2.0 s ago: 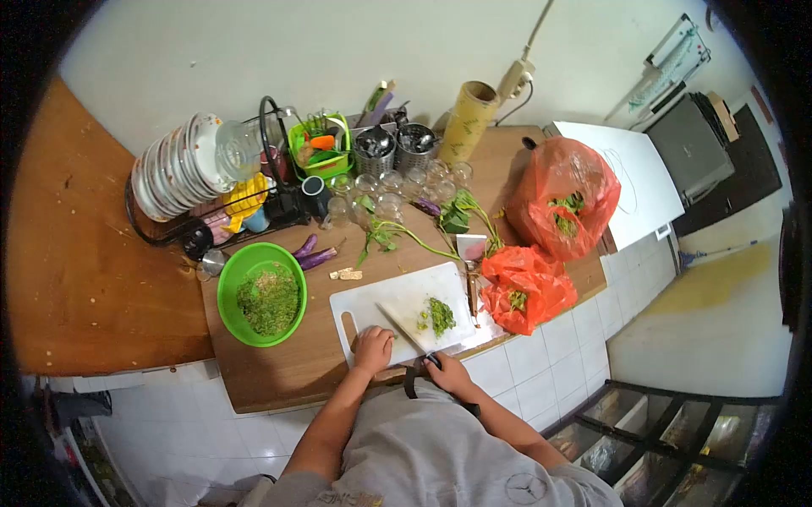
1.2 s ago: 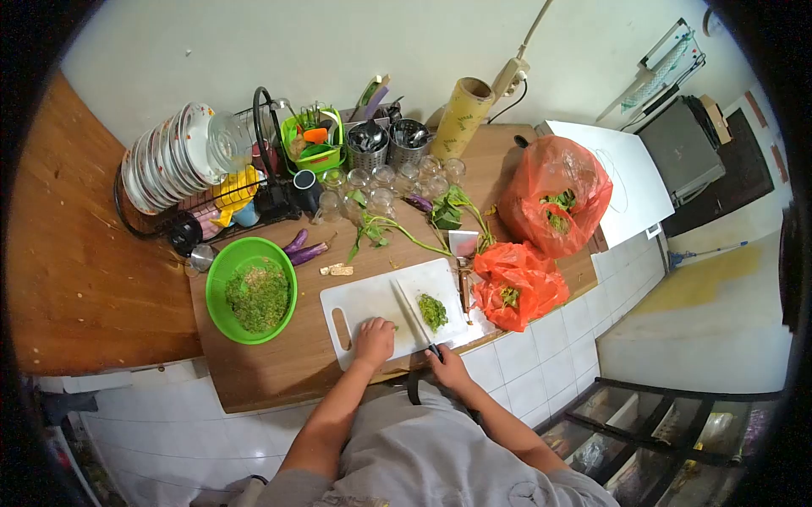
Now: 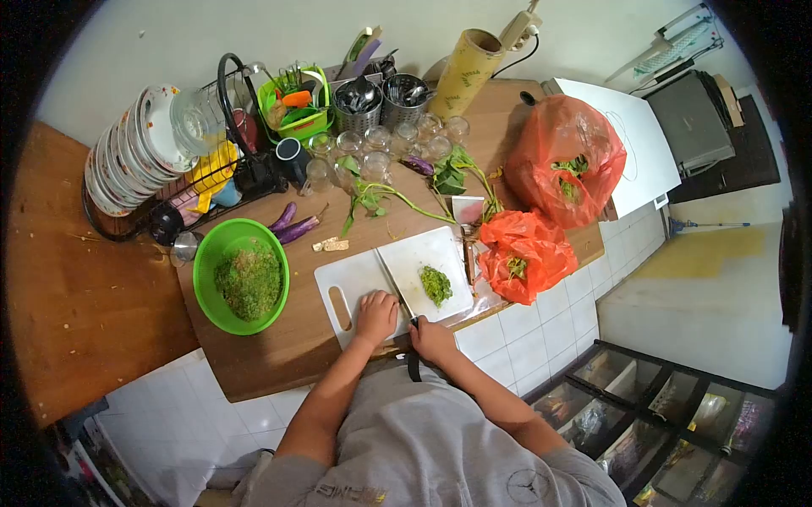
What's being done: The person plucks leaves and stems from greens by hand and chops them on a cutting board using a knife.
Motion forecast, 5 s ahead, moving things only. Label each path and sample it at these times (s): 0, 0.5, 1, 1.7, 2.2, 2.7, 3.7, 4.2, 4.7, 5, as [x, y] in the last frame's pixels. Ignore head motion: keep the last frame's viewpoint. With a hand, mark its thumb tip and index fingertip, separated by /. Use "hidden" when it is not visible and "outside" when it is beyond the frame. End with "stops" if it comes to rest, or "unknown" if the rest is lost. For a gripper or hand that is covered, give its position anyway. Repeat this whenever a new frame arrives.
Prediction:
kitchen knife with black handle: [400, 293] [398, 296] [394, 294] [394, 295] [392, 292] [385, 285] [384, 287] [396, 290] [421, 286] [399, 297]
right hand: [411, 327]/[423, 327] [408, 331]/[422, 332] [409, 328]/[420, 327] [409, 330]/[419, 329] [406, 329]/[419, 328] [401, 322]/[413, 321] [401, 327]/[412, 323] [409, 327]/[417, 326] [430, 325]/[439, 323] [411, 331]/[421, 331]

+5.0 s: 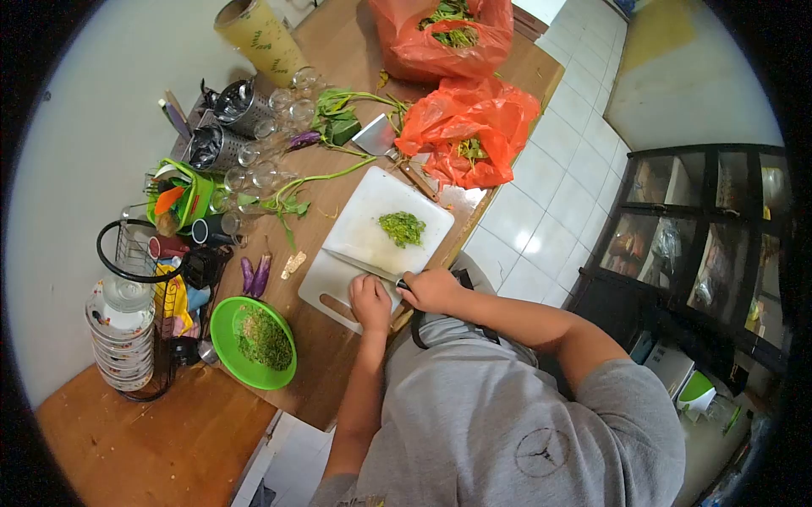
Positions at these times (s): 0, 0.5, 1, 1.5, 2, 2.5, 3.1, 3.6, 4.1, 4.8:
kitchen knife with black handle: [369, 269] [357, 267] [364, 271] [356, 268] [352, 267] stops
right hand: [402, 292]/[414, 283] [389, 287]/[400, 278] [396, 290]/[410, 283] [385, 285]/[399, 276] [383, 285]/[396, 276] stops

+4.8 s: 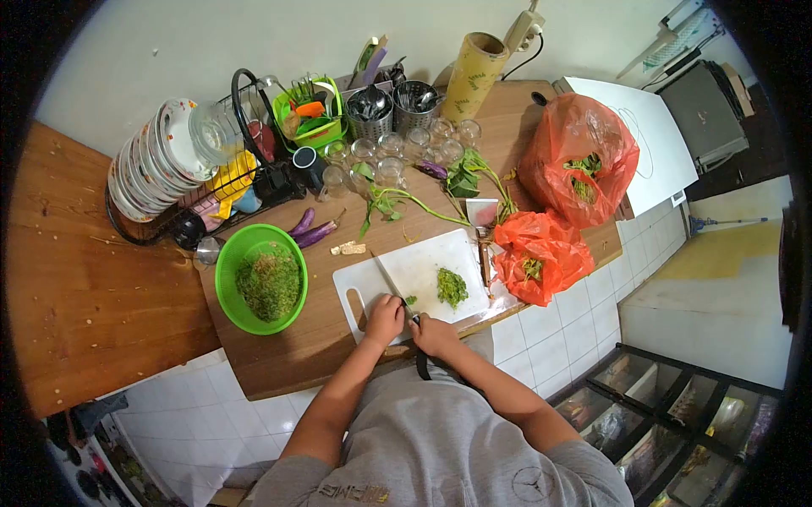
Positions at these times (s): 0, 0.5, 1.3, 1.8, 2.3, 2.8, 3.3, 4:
kitchen knife with black handle: [395, 289] [393, 285] [394, 287] [398, 292] [396, 291] [394, 287] [442, 287] [416, 293]
right hand: [411, 321]/[423, 323] [410, 319]/[422, 320] [412, 323]/[422, 324] [412, 323]/[425, 325] [412, 323]/[424, 324] [411, 320]/[423, 319] [451, 315]/[458, 316] [428, 323]/[437, 323]

